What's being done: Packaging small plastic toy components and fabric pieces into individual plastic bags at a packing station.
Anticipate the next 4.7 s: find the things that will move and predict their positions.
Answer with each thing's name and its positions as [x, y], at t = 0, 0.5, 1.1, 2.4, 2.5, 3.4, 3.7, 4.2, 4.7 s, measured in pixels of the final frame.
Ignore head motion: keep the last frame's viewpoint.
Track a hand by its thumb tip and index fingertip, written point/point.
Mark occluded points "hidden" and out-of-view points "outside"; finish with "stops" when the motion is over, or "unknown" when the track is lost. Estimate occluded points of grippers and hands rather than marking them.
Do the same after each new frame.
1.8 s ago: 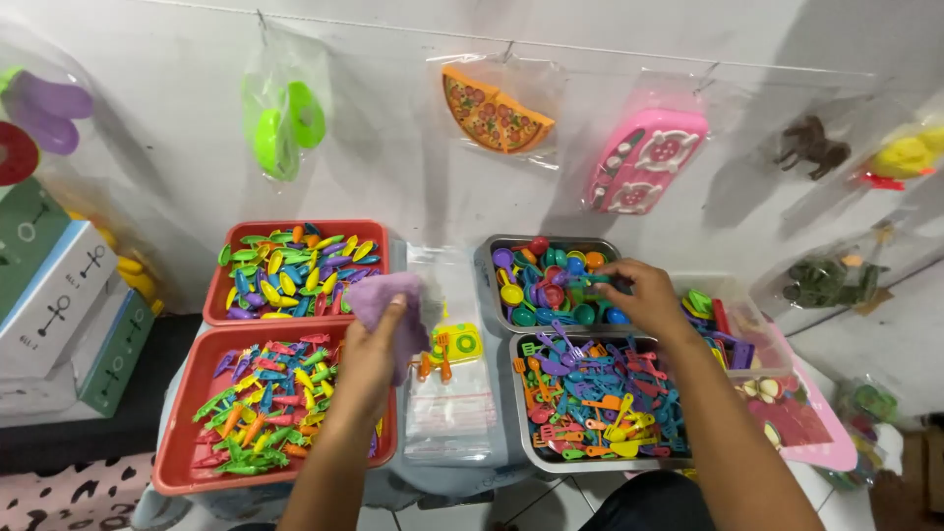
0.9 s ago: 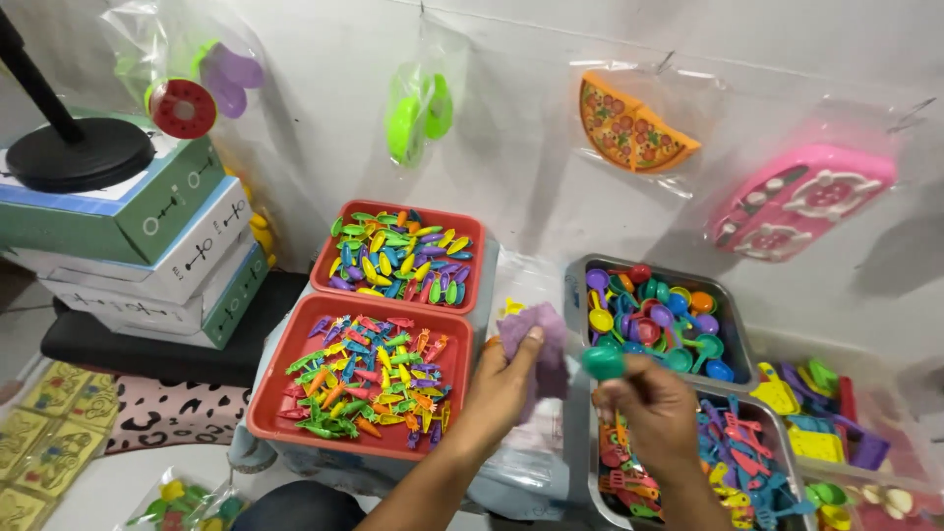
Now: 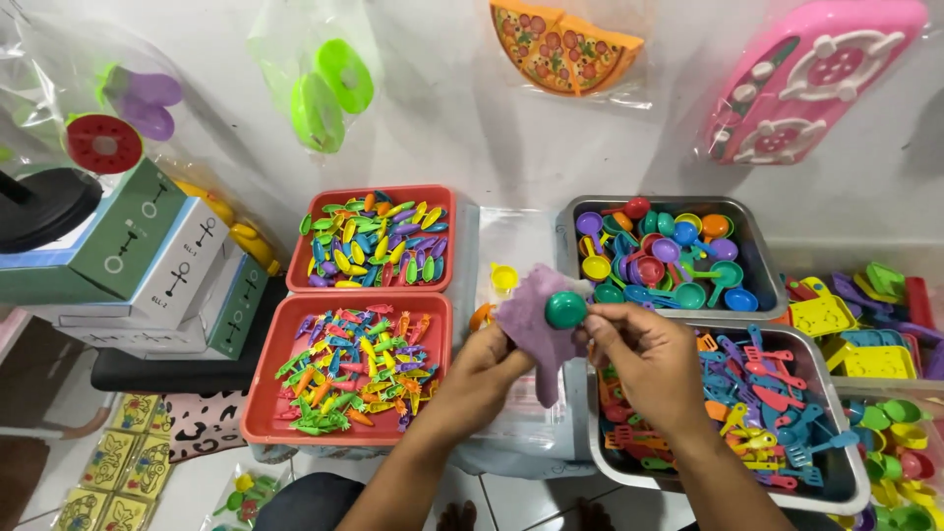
purple cloth: [541, 327] [561, 360] [568, 380] [546, 356] [551, 358] [541, 367] [551, 364] [535, 328] [550, 347]
teal toy pan: [566, 310] hidden hidden [550, 318] [552, 317] hidden hidden [602, 299] [556, 320]
left hand: [547, 348]/[560, 347] [543, 334]/[556, 344] [566, 373]/[573, 351] [557, 347]/[549, 338] [559, 347]/[551, 324] [525, 371]/[547, 342] [560, 374]/[568, 358] [525, 320]/[537, 305] [549, 333]/[557, 340]
right hand: [592, 324]/[581, 314] [588, 371]/[594, 375] [590, 369]/[580, 357] [559, 358]/[557, 332] [569, 356]/[560, 333] [580, 381]/[557, 352] [573, 362]/[564, 345] [626, 331]/[624, 311] [572, 347]/[574, 326]

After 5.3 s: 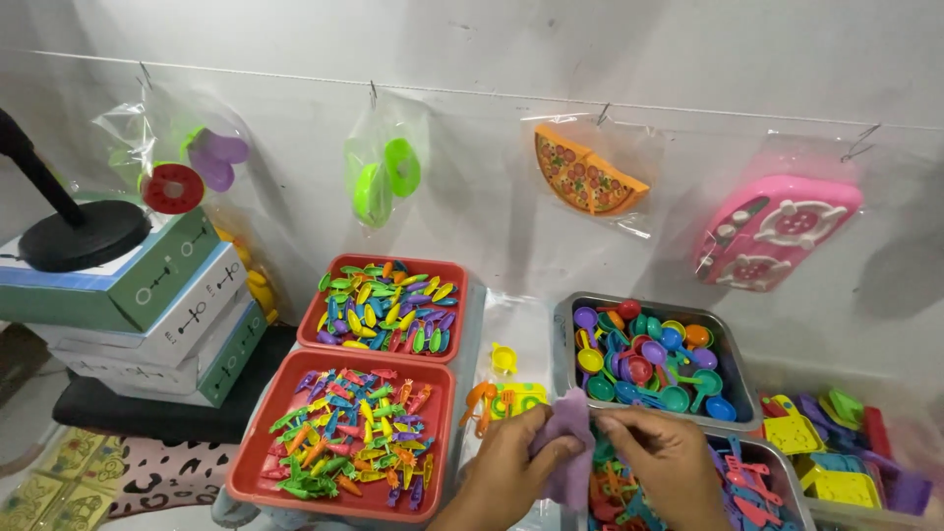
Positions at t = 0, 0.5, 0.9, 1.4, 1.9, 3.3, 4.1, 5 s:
purple cloth: [569, 442] [435, 356] [453, 386] [556, 430] [609, 408] [609, 404] [575, 457] [557, 465]
teal toy pan: [582, 402] [603, 397] [533, 381] [526, 368] stops
green toy pea pods: hidden hidden hidden hidden hidden [535, 405] [537, 466] [543, 479]
left hand: [575, 439]/[566, 444] [401, 327]/[452, 316] [438, 369]/[467, 375] [521, 410]/[531, 399] [340, 319]/[374, 292] [521, 412]/[526, 400] [554, 470]/[556, 456] [563, 479]/[567, 461]
right hand: [603, 425]/[591, 413] [606, 386]/[608, 373] [524, 364]/[539, 354] [572, 420]/[571, 428] [626, 404]/[622, 400] [630, 411]/[622, 398] [582, 462]/[570, 453] [570, 456]/[556, 438]

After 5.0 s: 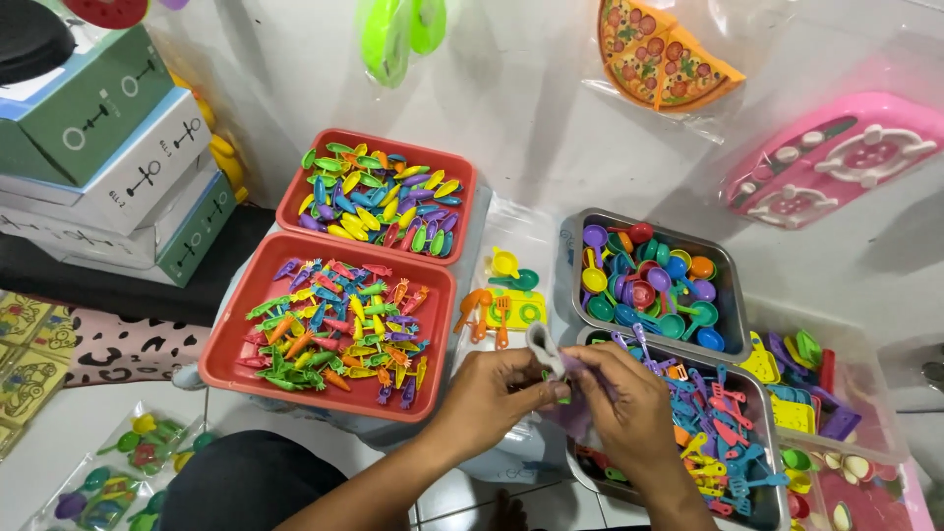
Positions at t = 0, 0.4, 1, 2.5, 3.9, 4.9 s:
purple cloth: [561, 378] [597, 346] [580, 385] [611, 360] [596, 392] [579, 376]
green toy pea pods: [561, 392] [541, 338] [566, 360] hidden [500, 285] [500, 285]
left hand: [566, 391]/[572, 374] [541, 353]/[543, 348] [565, 384]/[575, 363] [490, 286]/[500, 284] [625, 362]/[616, 354] [577, 363]/[571, 349]
right hand: [575, 370]/[563, 351] [627, 345]/[625, 323] [577, 376]/[581, 355] [636, 353]/[640, 321] [628, 350]/[608, 376] [602, 407]/[626, 300]

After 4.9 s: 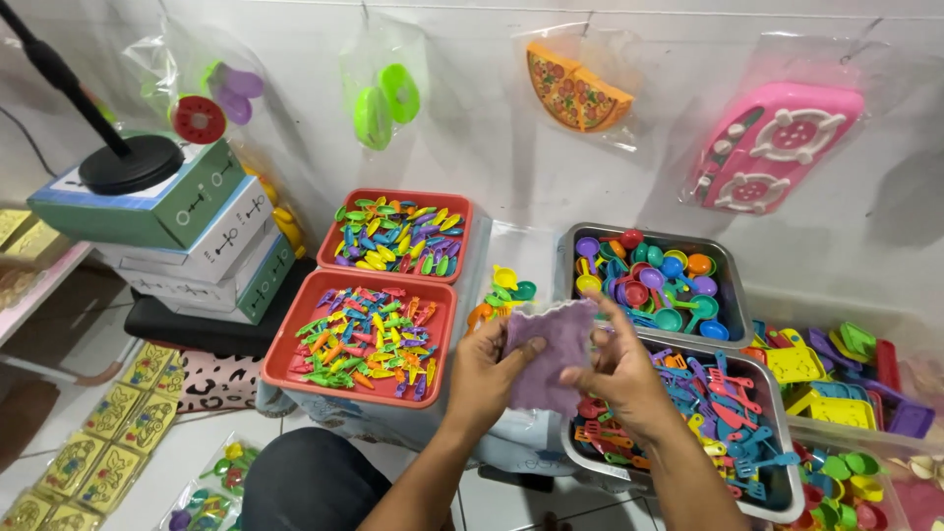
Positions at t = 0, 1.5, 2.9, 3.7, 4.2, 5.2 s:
purple cloth: [549, 354] [615, 335] [545, 353] [556, 373] [555, 362] [558, 369]
small green toy food piece: hidden hidden [524, 337] [540, 341] [535, 348] [548, 333]
left hand: [542, 342]/[539, 332] [363, 338]/[363, 309] [542, 344]/[543, 329] [543, 342]/[531, 327] [550, 351]/[534, 327] [548, 343]/[541, 330]
right hand: [564, 375]/[592, 289] [620, 326]/[638, 291] [555, 359]/[556, 329] [559, 354]/[551, 350] [565, 362]/[557, 336] [564, 348]/[560, 337]

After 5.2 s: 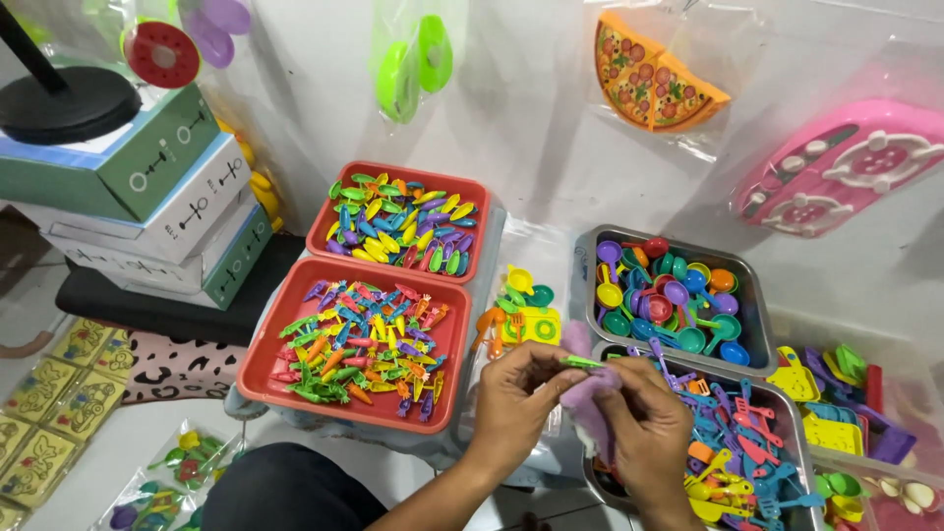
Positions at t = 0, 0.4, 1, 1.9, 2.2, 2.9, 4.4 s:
purple cloth: [590, 404] [575, 383] [579, 396] [673, 352] [640, 350] [638, 299] [582, 250]
small green toy food piece: [581, 361] [575, 363] [571, 355] [547, 319] [540, 316] [523, 309] [523, 309]
clear plastic bag: hidden hidden hidden hidden hidden [515, 391] [492, 391]
left hand: [583, 374]/[575, 359] [579, 369]/[556, 364] [580, 369]/[571, 368] [542, 335]/[527, 330] [507, 321]/[521, 303] [503, 363]/[517, 318] [482, 347]/[496, 341]
right hand: [599, 381]/[594, 366] [588, 384]/[565, 364] [589, 380]/[568, 366] [783, 363]/[694, 311] [662, 350]/[661, 326] [641, 283]/[654, 295] [515, 390]/[517, 382]

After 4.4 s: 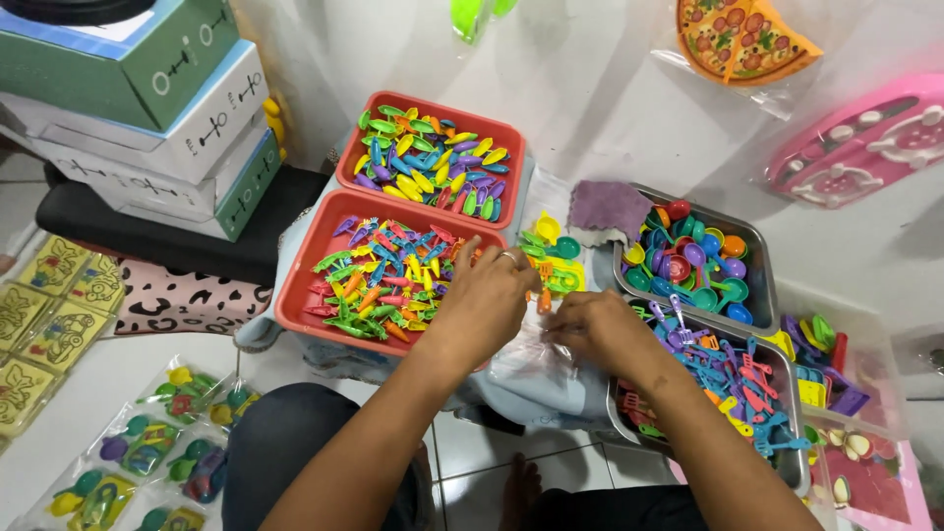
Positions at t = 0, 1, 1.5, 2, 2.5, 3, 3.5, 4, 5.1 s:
yellow toy stove: [562, 276] [562, 276] [562, 276] [562, 276] [562, 276] [562, 276] [562, 276] [564, 259] [603, 251]
clear plastic bag: [531, 339] [546, 327] [564, 301] [613, 387] [588, 306] [602, 294] [589, 286] [540, 285] [547, 294]
left hand: [518, 297]/[532, 292] [535, 310]/[536, 306] [547, 256]/[559, 247] [563, 370]/[577, 357] [514, 230]/[584, 248] [589, 290]/[587, 293] [559, 264]/[565, 265] [526, 246]/[534, 244] [553, 252]/[572, 252]
right hand: [546, 340]/[547, 332] [548, 301]/[541, 273] [560, 279]/[552, 259] [699, 268]/[538, 278] [602, 324]/[632, 258] [626, 322]/[675, 282] [651, 295]/[688, 253] [568, 288]/[581, 237] [591, 294]/[655, 215]

